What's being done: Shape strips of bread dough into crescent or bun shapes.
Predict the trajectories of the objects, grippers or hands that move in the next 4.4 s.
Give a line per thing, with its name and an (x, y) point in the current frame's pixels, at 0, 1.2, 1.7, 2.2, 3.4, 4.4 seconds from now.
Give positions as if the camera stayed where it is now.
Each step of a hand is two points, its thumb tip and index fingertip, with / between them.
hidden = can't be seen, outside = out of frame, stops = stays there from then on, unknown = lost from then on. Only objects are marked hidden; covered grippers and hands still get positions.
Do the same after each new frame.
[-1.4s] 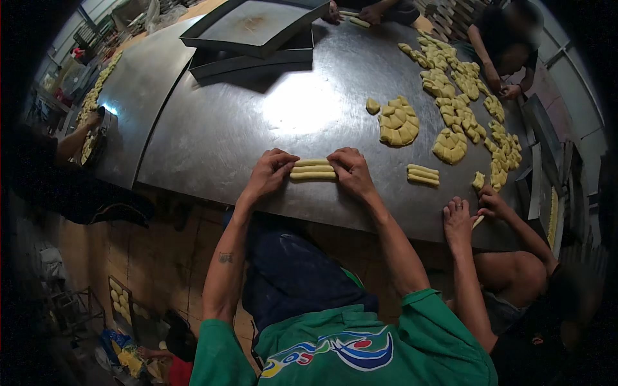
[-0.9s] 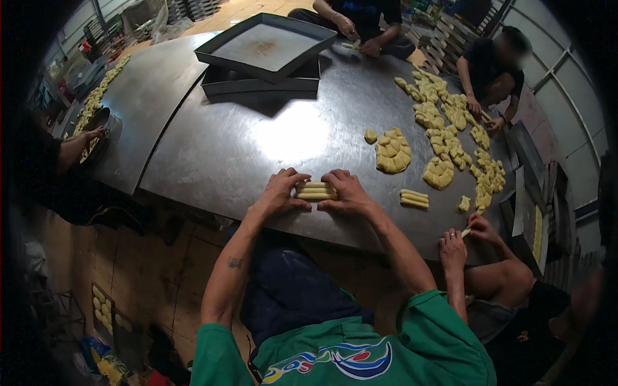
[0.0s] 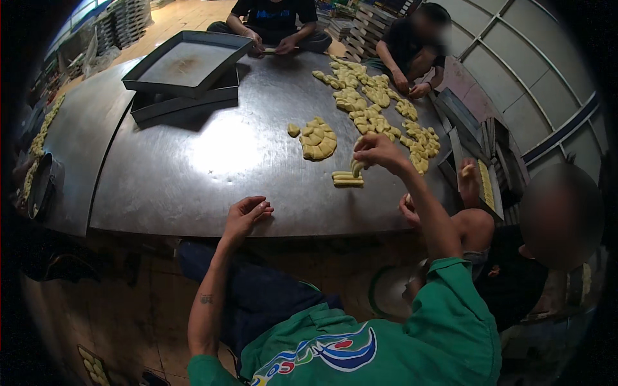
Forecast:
bunch of three dough strips: (357, 162) (353, 200) stops
piece of yellow dough: hidden (257, 184) (250, 207) (254, 216) (246, 221) (244, 217)
left hand: (263, 203)/(266, 198) (252, 194)/(255, 190) (251, 210)/(251, 203) (253, 219)/(253, 219) (239, 219)/(225, 217) (236, 220)/(221, 217)
right hand: (357, 156)/(356, 154) (267, 186)/(261, 176) (256, 203)/(252, 204) (253, 208)/(256, 212) (249, 216)/(272, 213) (249, 219)/(274, 211)

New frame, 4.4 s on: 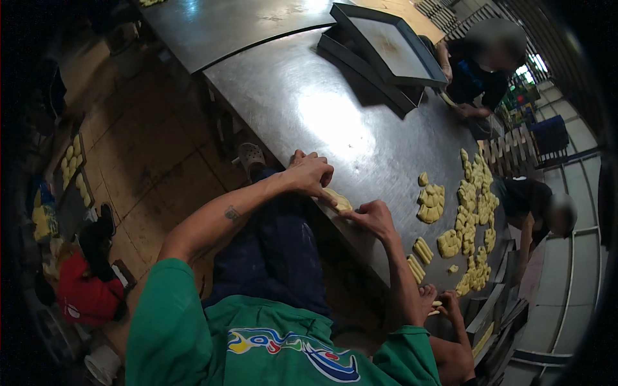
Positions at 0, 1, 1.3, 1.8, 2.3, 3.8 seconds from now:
piece of yellow dough: (339, 202) (335, 202) (335, 196) (338, 196) (338, 195) (353, 190)
small lump of yellow dough: (423, 179) (423, 179) (423, 179) (423, 179) (423, 179) (381, 159)
left hand: (332, 198)/(322, 183) (333, 196)/(321, 182) (334, 189)/(323, 175) (339, 189)/(325, 171) (340, 187)/(326, 170) (353, 158)/(352, 161)
right hand: (343, 207)/(361, 220) (345, 205)/(363, 222) (346, 196)/(365, 212) (345, 194)/(366, 211) (350, 194)/(363, 207) (382, 164)/(384, 155)

